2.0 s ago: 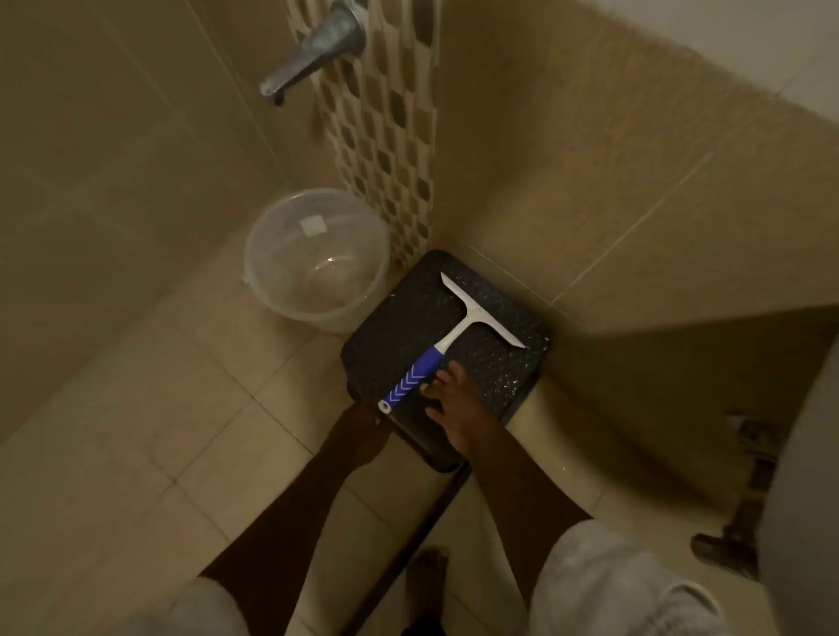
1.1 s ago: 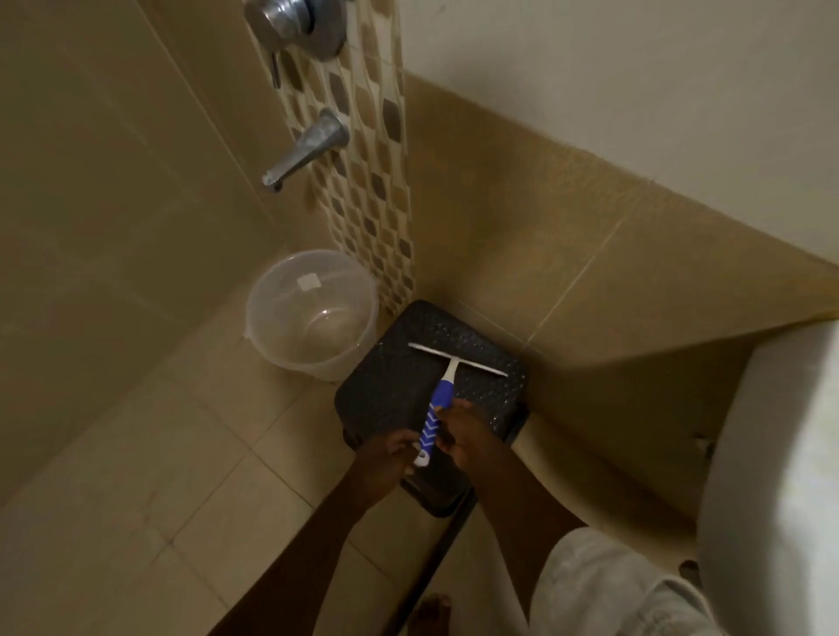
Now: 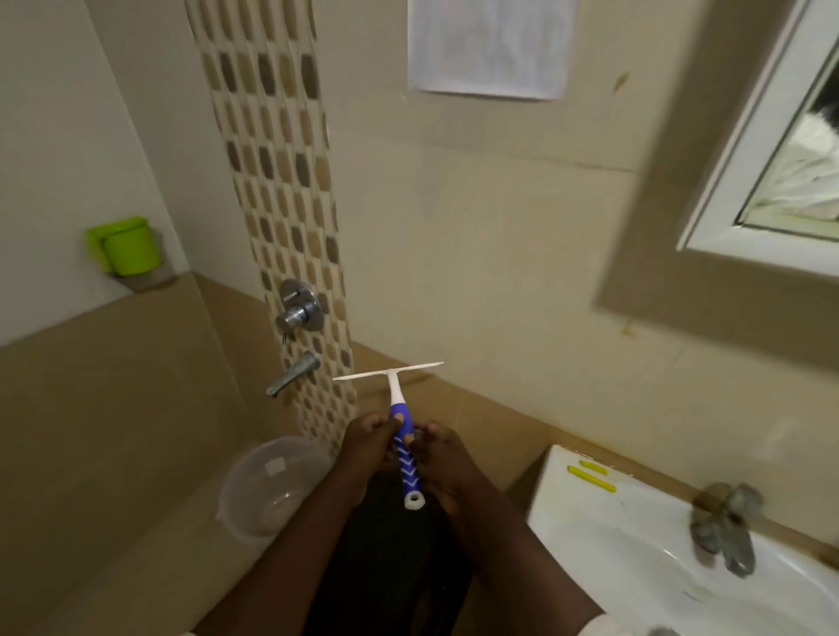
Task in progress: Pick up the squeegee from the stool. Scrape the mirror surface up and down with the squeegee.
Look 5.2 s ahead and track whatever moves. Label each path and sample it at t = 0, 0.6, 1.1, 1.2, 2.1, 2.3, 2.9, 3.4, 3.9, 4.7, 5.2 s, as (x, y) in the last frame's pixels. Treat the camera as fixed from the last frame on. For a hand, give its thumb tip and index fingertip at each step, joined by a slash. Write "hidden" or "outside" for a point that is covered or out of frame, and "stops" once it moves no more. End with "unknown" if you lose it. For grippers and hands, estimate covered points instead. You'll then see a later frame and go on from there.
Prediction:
white squeegee with blue handle: (399, 407) (474, 281) (679, 139) (771, 86) hidden hidden hidden hidden hidden outside outside
left hand: (400, 418)/(402, 431) (478, 309)/(481, 316) (692, 182)/(707, 178) (795, 127)/(808, 115) unknown
right hand: (403, 437)/(396, 429) (483, 340)/(463, 349) (704, 198)/(626, 232) (808, 147)/(702, 187) unknown

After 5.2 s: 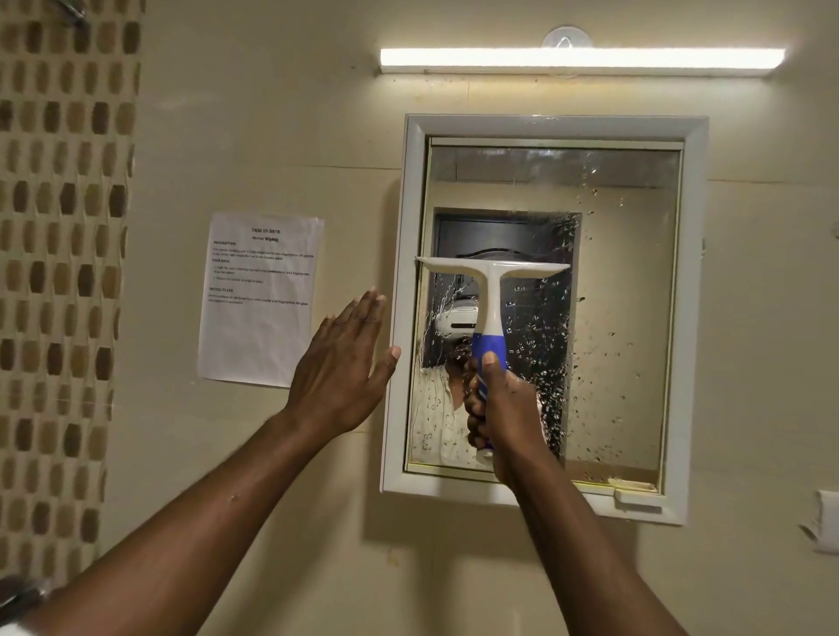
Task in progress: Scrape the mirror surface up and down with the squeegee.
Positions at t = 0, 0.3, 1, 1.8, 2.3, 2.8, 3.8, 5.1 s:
white squeegee with blue handle: (490, 336) (492, 374) (488, 442) (483, 517) (477, 575) (479, 580) (589, 210) (563, 242)
left hand: (395, 345)/(379, 291) (400, 353)/(385, 299) (385, 378)/(369, 323) (387, 408)/(372, 354) (377, 424)/(364, 370) (392, 416)/(377, 360) (453, 295)/(437, 235) (452, 344)/(439, 286)
right hand: (488, 353)/(470, 382) (488, 393)/(472, 426) (481, 464)/(468, 498) (475, 544)/(466, 584) (467, 604)/outside (471, 607)/outside (586, 227)/(563, 258) (556, 256)/(535, 284)

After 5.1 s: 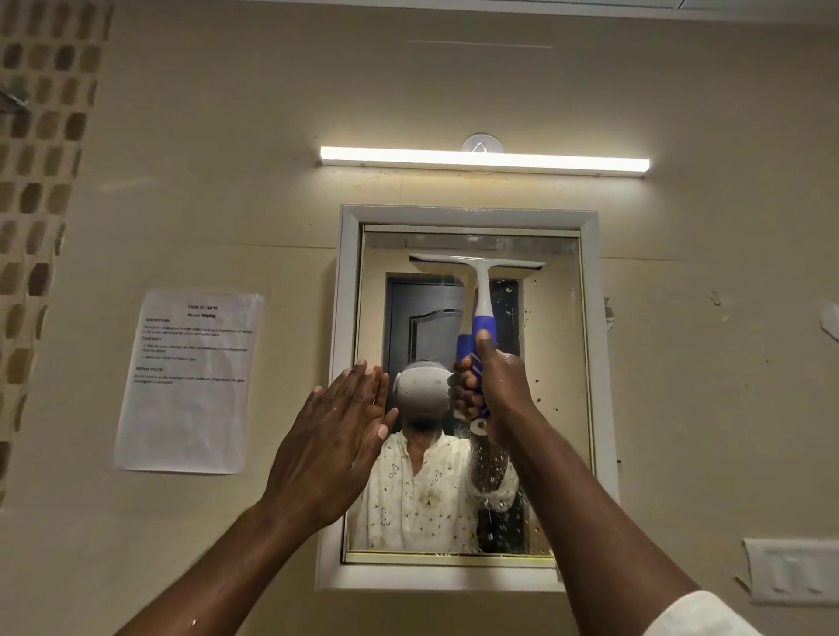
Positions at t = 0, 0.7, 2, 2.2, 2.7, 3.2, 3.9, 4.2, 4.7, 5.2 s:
white squeegee with blue handle: (484, 320) (479, 373) (471, 548) (471, 586) outside outside (515, 426) (524, 316) (516, 297) (522, 332)
left hand: (381, 425)/(367, 367) (373, 464)/(362, 403) (357, 521)/(344, 453) (355, 531)/(344, 466) (363, 556)/(352, 483) (358, 563)/(346, 492) (398, 477)/(385, 413) (411, 466)/(402, 404) (414, 465)/(404, 404) (427, 465)/(416, 404)
right hand: (478, 333)/(463, 358) (475, 387)/(456, 421) (466, 577)/(445, 618) (467, 619)/outside outside outside (513, 446)/(491, 477) (524, 330)/(507, 359) (515, 311)/(500, 342) (519, 346)/(504, 377)

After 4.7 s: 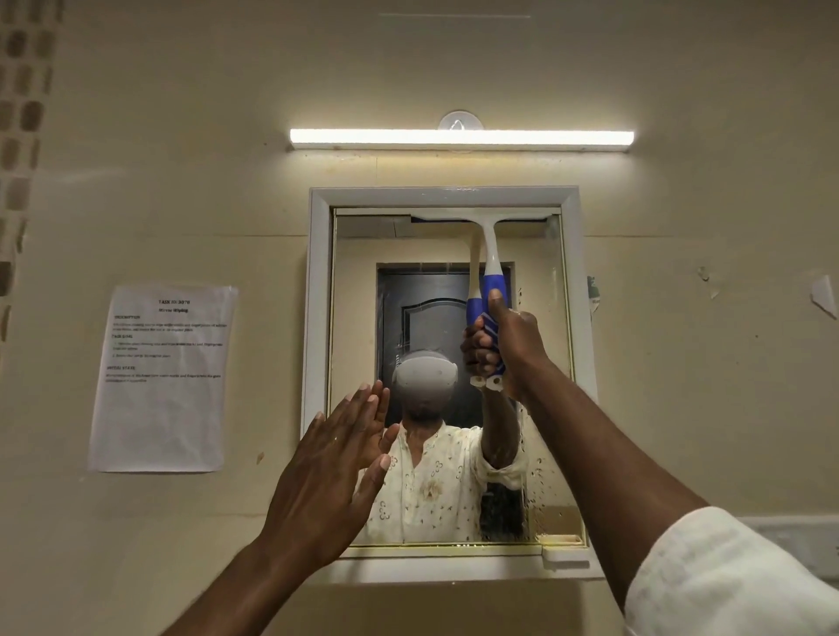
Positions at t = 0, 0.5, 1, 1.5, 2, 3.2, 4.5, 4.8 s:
white squeegee with blue handle: (493, 278) (500, 315) (506, 407) (519, 531) (532, 623) (538, 473) (507, 296) (507, 330)
left hand: (387, 457)/(374, 394) (401, 456)/(388, 393) (406, 473)/(393, 409) (427, 539)/(410, 465) (424, 595)/(404, 513) (414, 593)/(393, 505) (414, 567)/(399, 487) (421, 576)/(407, 506)
right hand: (492, 293)/(477, 326) (498, 330)/(483, 362) (502, 424)/(485, 460) (516, 558)/(498, 599) outside (540, 495)/(524, 545) (507, 310)/(489, 342) (510, 346)/(489, 375)

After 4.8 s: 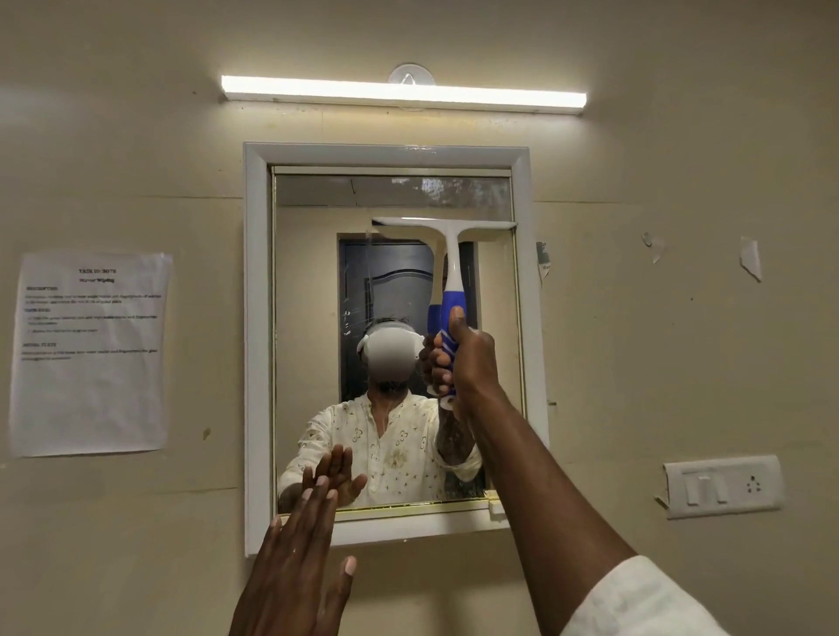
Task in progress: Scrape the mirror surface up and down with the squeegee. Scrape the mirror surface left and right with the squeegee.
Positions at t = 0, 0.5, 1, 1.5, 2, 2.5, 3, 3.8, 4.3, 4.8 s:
white squeegee with blue handle: (454, 294) (460, 401) (469, 479) (478, 569) (486, 616) (492, 619) (457, 547) (387, 248) (361, 215) (360, 221)
left hand: (362, 536)/(351, 470) (367, 583)/(349, 512) (362, 599)/(343, 515) (370, 621)/(352, 532) outside/(358, 550) outside/(354, 548) (353, 615)/(335, 546) (295, 448)/(286, 392) (245, 343)/(219, 268) (244, 343)/(217, 270)
right hand: (457, 310)/(436, 339) (461, 421)/(441, 451) (470, 501)/(450, 542) (477, 596)/outside outside outside (450, 591)/(458, 595) (408, 277)/(416, 245) (396, 222)/(389, 201) (387, 224)/(385, 206)

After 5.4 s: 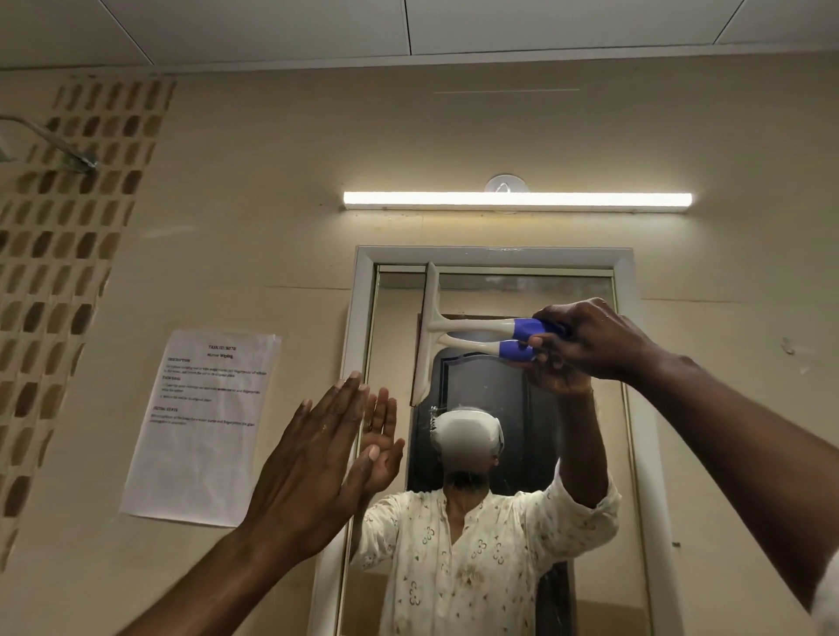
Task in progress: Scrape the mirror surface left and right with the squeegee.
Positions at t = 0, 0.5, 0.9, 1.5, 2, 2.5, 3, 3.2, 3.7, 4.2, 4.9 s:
white squeegee with blue handle: (513, 328) (589, 324) (649, 327) (738, 329) (662, 340) (467, 407) (448, 420) (447, 421) (489, 433) (533, 441) (624, 459)
left hand: (374, 449)/(363, 380) (403, 443)/(390, 375) (472, 442)/(464, 375) (537, 464)/(523, 394) (443, 470)/(428, 396) (335, 483)/(318, 405) (319, 495)/(305, 415) (318, 497)/(305, 416) (336, 515)/(322, 435) (361, 522)/(347, 443) (429, 531)/(418, 449)
right hand: (533, 336)/(531, 319) (619, 336)/(610, 306) (681, 339)/(672, 312) (778, 336)/(762, 314) (697, 355)/(692, 328) (489, 416)/(492, 395) (475, 427)/(478, 405) (473, 430)/(475, 410) (506, 443)/(509, 419) (548, 454)/(548, 426) (649, 472)/(645, 444)

